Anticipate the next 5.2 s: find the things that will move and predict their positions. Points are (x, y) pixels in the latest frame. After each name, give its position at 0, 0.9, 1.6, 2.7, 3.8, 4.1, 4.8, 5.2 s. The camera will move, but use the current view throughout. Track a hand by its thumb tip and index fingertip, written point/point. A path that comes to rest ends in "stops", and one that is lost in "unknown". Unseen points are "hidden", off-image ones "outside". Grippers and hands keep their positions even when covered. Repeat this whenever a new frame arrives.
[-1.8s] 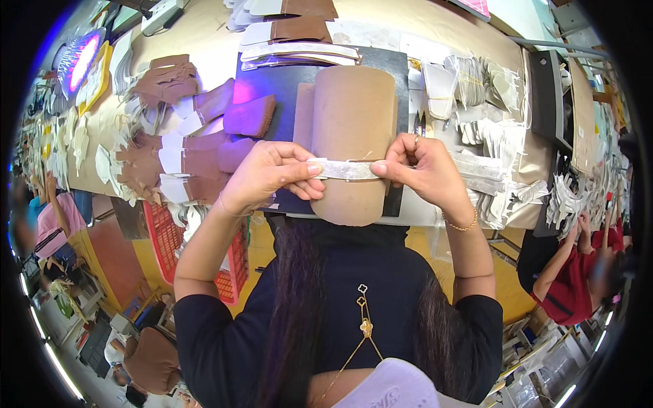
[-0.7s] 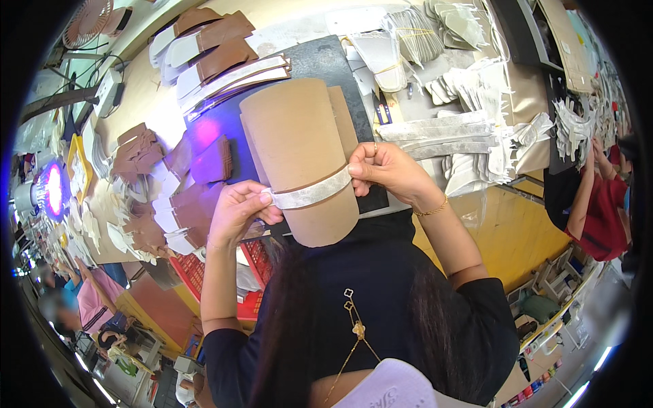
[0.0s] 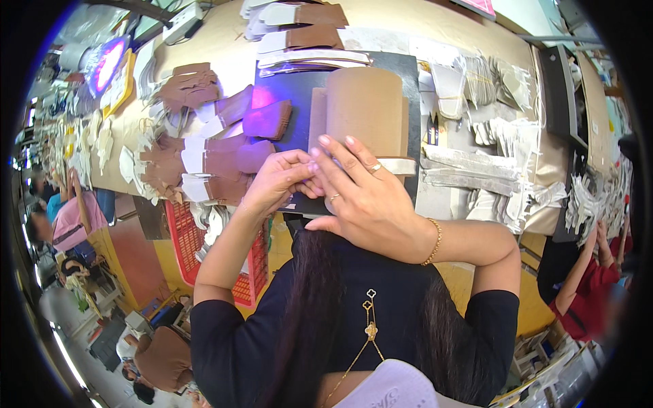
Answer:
white reinforcement strip: (388, 166) (354, 170) (316, 54) hidden hidden hidden hidden hidden
brown leather strap with white end: (390, 158) (374, 164) (311, 53) (315, 44) stops
white reinforcement strip: hidden hidden (451, 160) (461, 142) (493, 155) (493, 168) (476, 163) (472, 163)
left hand: (311, 162)/(318, 166) (306, 154)/(310, 155) (285, 52)/(281, 52) (219, 111)/(220, 108) (176, 135)/(178, 130) (145, 162)/(144, 161) (140, 152)/(141, 152) (141, 151)/(136, 149)
right hand: (318, 227)/(317, 168) (449, 181)/(468, 157) (464, 163)/(463, 151) (470, 143)/(475, 145) (495, 162)/(490, 150) (491, 169)/(486, 159) (478, 166)/(475, 157) (473, 166)/(472, 160)

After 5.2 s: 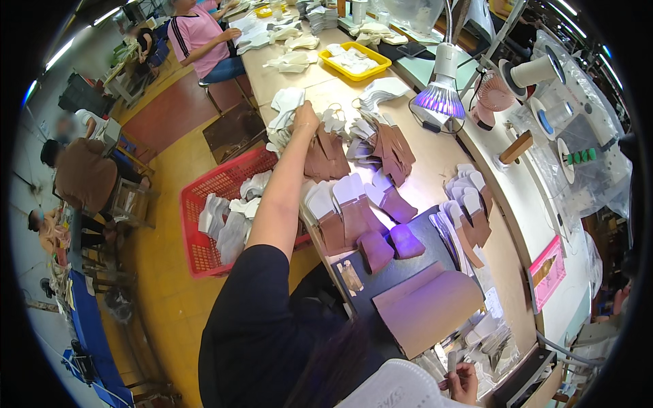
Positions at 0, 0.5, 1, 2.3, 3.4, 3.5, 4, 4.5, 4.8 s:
white reinforcement strip: (453, 371) (445, 376) (445, 368) (460, 353) (435, 322) (436, 322) (434, 321) (432, 322) (428, 322)
brown leather strap with white end: hidden hidden (308, 125) (434, 325) (426, 318) (427, 318) (428, 321) (429, 328) (433, 321)
left hand: (310, 113)/(309, 107) (311, 111)/(304, 96) (300, 97)/(303, 98) (425, 299)/(422, 299) (433, 288)/(423, 305) (433, 291)/(423, 306) (429, 305)/(423, 310) (425, 296)/(417, 303) (420, 297)/(413, 301)
right hand: (452, 373)/(453, 370) (446, 377)/(447, 373) (446, 372)/(447, 370) (462, 359)/(461, 352) (446, 325)/(441, 330) (446, 326)/(441, 331) (443, 326)/(442, 333) (441, 331)/(441, 335) (438, 330)/(439, 339)

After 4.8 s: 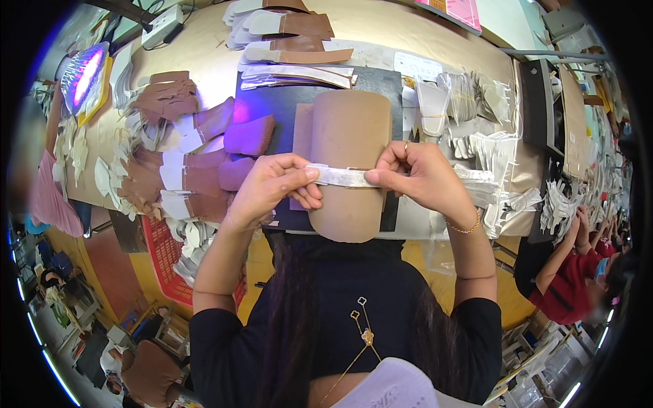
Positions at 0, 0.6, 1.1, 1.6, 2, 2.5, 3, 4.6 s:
white reinforcement strip: (352, 178) (348, 182) (339, 187) (332, 179) (319, 176) (344, 181) (345, 65) hidden
brown leather strap with white end: (357, 170) (353, 173) (340, 178) (334, 170) (328, 170) (345, 173) (345, 72) hidden
left hand: (313, 168)/(316, 176) (290, 170)/(293, 178) (294, 170)/(298, 175) (289, 171)/(294, 175) (298, 169)/(301, 174) (295, 164)/(298, 168) (260, 56)/(262, 65) (115, 202)/(112, 194)
right hand: (371, 176)/(387, 179) (395, 178)/(400, 185) (375, 169)/(380, 171) (361, 207)/(376, 154) (337, 242)/(336, 178) (392, 187)/(385, 163) (439, 176)/(437, 163) (467, 174)/(468, 166)

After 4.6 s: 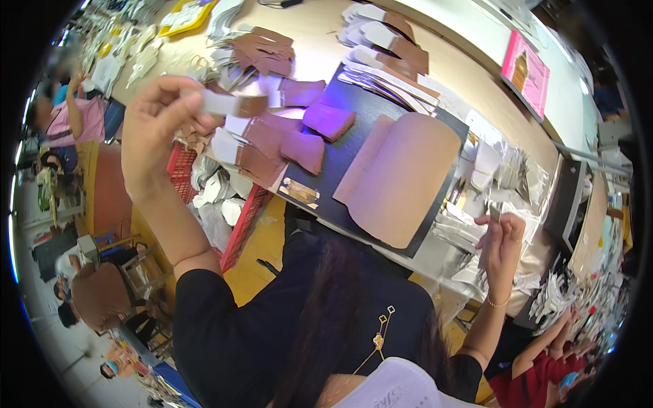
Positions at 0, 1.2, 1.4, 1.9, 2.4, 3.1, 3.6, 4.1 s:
white reinforcement strip: (492, 222) (405, 196) (403, 196) (402, 197) (398, 197) (392, 201) (381, 199) (426, 202)
brown leather strap with white end: (241, 105) (389, 198) (391, 200) (406, 197) (402, 195) (394, 195) (381, 193) (427, 196)
left hand: (194, 97)/(192, 91) (384, 158)/(385, 178) (387, 171)/(384, 180) (383, 173)/(379, 181) (378, 169)/(375, 179) (355, 164)/(353, 172) stops
right hand: (495, 225)/(498, 218) (416, 201)/(418, 206) (415, 200)/(416, 206) (417, 202)/(420, 209) (413, 205)/(424, 216) (430, 206)/(431, 217) (417, 201)/(414, 206) (358, 240)/(379, 184)

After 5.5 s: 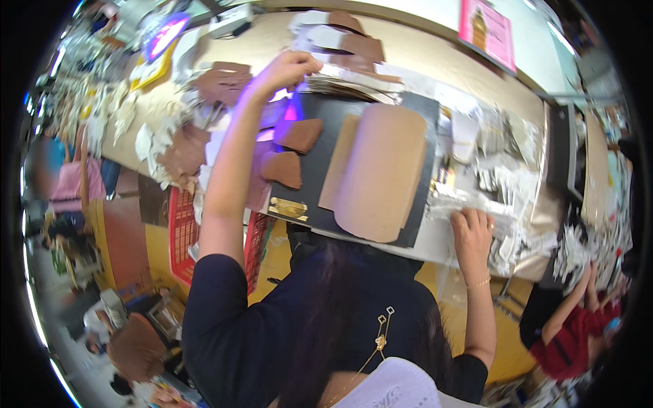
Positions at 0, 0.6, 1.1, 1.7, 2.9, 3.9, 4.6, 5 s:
white reinforcement strip: hidden hidden (469, 210) (495, 196) (382, 194) (375, 197) (371, 199) (367, 200)
brown leather strap with white end: hidden hidden (232, 59) (398, 198) (376, 201) (377, 206) (376, 191) (370, 193)
left hand: (322, 64)/(316, 71) (203, 67)/(198, 67) (213, 54)/(212, 52) (365, 178)/(367, 173) (358, 181)/(360, 188) (341, 178)/(344, 187) (319, 179)/(323, 185) (323, 179)/(328, 187)
right hand: (457, 223)/(458, 214) (457, 223)/(458, 221) (478, 223)/(473, 212) (499, 199)/(499, 195) (393, 192)/(399, 197) (396, 199)/(403, 203) (413, 200)/(417, 210) (404, 194)/(406, 203)

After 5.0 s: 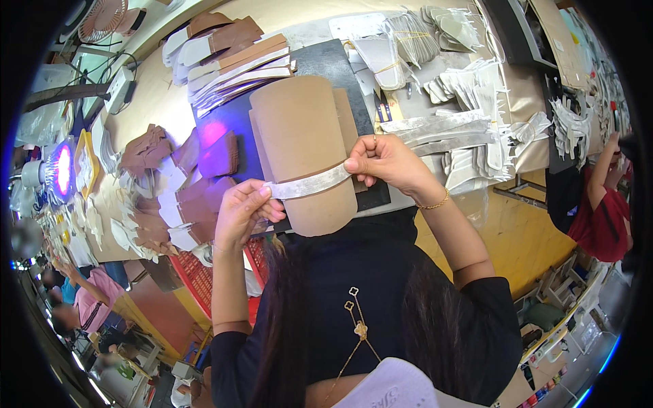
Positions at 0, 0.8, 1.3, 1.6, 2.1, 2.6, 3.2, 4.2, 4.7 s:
white reinforcement strip: (313, 185) (338, 163) (312, 178) (306, 175) (231, 58) hidden hidden hidden hidden
brown leather strap with white end: (312, 175) (337, 155) (311, 170) (307, 166) (236, 63) hidden hidden hidden hidden
white reinforcement strip: hidden hidden hidden hidden hidden (411, 123) (395, 116) (307, 180) (302, 179)
brown leather strap with white end: hidden hidden hidden hidden hidden hidden (134, 146) (282, 173) (285, 173)
left hand: (263, 187)/(273, 190) (259, 181)/(268, 185) (266, 182)/(273, 187) (254, 182)/(262, 181) (188, 75)/(193, 82) (120, 147)/(115, 155) (120, 143)/(118, 144) (243, 164)/(285, 176) (260, 169)/(287, 181)
right hand: (344, 161)/(355, 166) (298, 254)/(265, 196) (350, 219)/(349, 155) (403, 160)/(399, 147) (426, 142)/(426, 141) (419, 133)/(411, 118) (412, 126)/(402, 108) (313, 175)/(328, 174) (307, 172)/(325, 172)

